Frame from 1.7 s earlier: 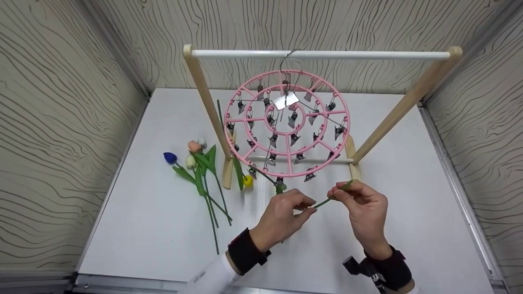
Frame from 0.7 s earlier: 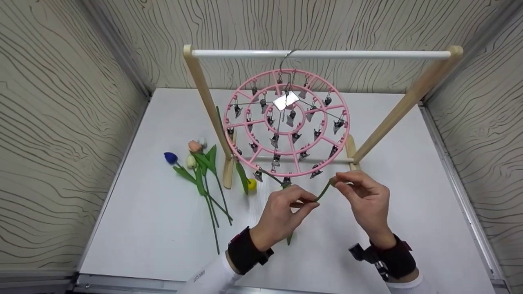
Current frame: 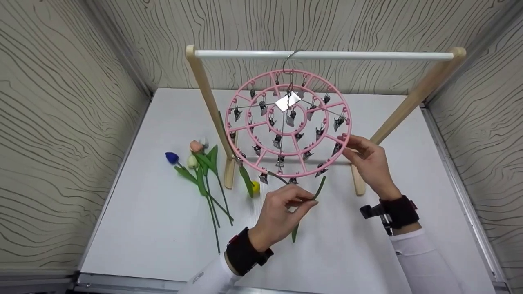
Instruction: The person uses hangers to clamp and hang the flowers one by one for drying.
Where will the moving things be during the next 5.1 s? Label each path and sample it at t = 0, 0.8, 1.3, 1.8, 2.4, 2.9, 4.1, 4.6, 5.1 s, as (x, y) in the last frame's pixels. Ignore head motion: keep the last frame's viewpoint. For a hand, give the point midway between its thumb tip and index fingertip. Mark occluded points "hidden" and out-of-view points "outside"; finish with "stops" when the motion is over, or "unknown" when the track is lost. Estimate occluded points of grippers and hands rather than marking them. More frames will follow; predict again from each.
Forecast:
light blue tulip: (295, 210) (295, 209) (293, 208) (290, 206) (296, 212) (296, 208) (299, 201) stops
left hand: (322, 210) (321, 209) (319, 207) (314, 205) (313, 203) (309, 197) (304, 193) (303, 191) (300, 189)
right hand: (347, 151) (343, 153) (346, 158) (342, 169) (333, 180) (326, 187) (313, 195) (308, 195) (309, 194)

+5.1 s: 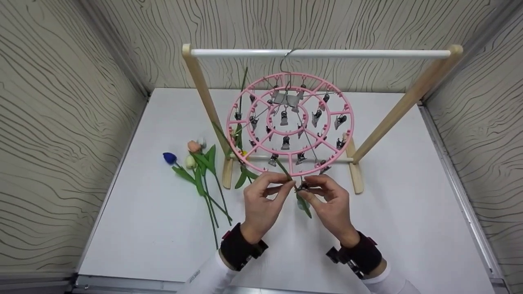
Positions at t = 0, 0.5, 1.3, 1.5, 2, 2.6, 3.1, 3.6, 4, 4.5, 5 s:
light blue tulip: (301, 199) (303, 197) (304, 183) (305, 183) (303, 187) stops
cream white tulip: (203, 196) (203, 196) (203, 196) (203, 196) (203, 196) (206, 191) (206, 190) (204, 185) (203, 171) (239, 162) (266, 168)
left hand: (299, 188) (292, 195) (254, 203) (243, 202) (218, 203) (217, 221) (217, 219) (215, 209) (223, 202) (244, 204) (264, 202)
right hand: (308, 193) (309, 192) (315, 187) (320, 189) (330, 194) (335, 201) (336, 202) (333, 203) (328, 207) (313, 216) (302, 217)

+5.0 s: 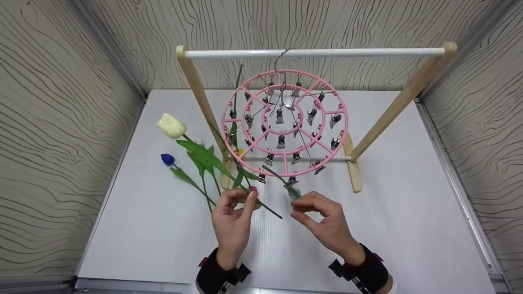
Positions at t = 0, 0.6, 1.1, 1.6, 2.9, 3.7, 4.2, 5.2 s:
cream white tulip: (222, 170) (241, 172) (244, 193) (255, 199) (252, 215) (246, 220) (306, 209) (296, 195)
left hand: (259, 201) (285, 206) (290, 209) (304, 226) (304, 218) (302, 219) (309, 219) (304, 203)
right hand: (296, 217) (295, 217) (305, 215) (313, 214) (317, 216) (323, 214) (322, 211) (348, 165)

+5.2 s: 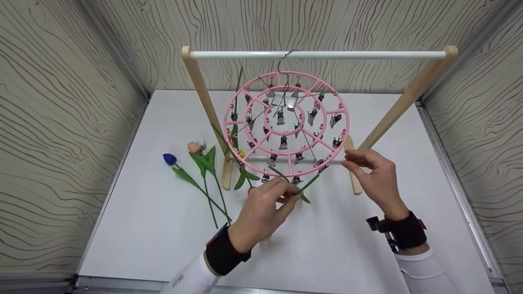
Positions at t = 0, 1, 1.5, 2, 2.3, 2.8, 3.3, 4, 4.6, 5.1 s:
cream white tulip: (297, 195) (289, 211) (292, 209) (291, 207) (290, 206) (293, 202) (293, 196) stops
left hand: (306, 203) (310, 201) (308, 200) (305, 197) (303, 195) (301, 190) (302, 189) (305, 188) (302, 184) (299, 184)
right hand: (350, 166) (340, 152) (339, 160) (337, 173) (334, 180) (322, 186) (312, 192) (304, 193) stops

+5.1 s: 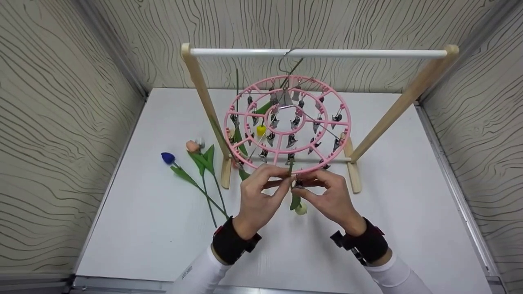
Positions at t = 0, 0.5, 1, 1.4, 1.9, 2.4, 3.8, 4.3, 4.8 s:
cream white tulip: (295, 198) (294, 195) (297, 188) (321, 169) stops
peach tulip: (212, 172) (212, 172) (212, 172) (212, 172) (212, 172) (214, 171) (210, 162) (213, 168) (230, 180)
left hand: (298, 184) (283, 189) (242, 185) (216, 188) (221, 185) (223, 186) (218, 173) (219, 177) (238, 192)
right hand: (300, 191) (302, 191) (307, 191) (316, 192) (325, 197) (331, 201) (333, 202) (327, 206) (308, 218)

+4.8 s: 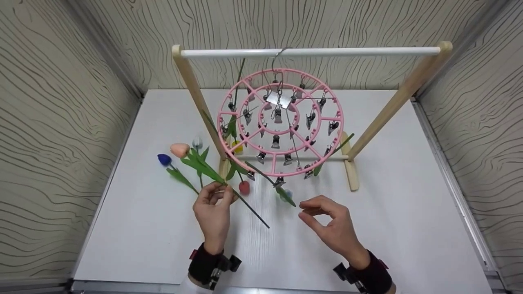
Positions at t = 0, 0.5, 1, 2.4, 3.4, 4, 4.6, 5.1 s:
peach tulip: (223, 181) (234, 186) (240, 188) (262, 206) (259, 214) (258, 215) (259, 215) (288, 201)
left hand: (235, 193) (250, 197) (254, 197) (293, 213) (298, 217) (297, 217) (300, 214) (296, 210)
right hand: (306, 217) (284, 221) (286, 219) (308, 215) (308, 215) (314, 209) (313, 210) (341, 186)

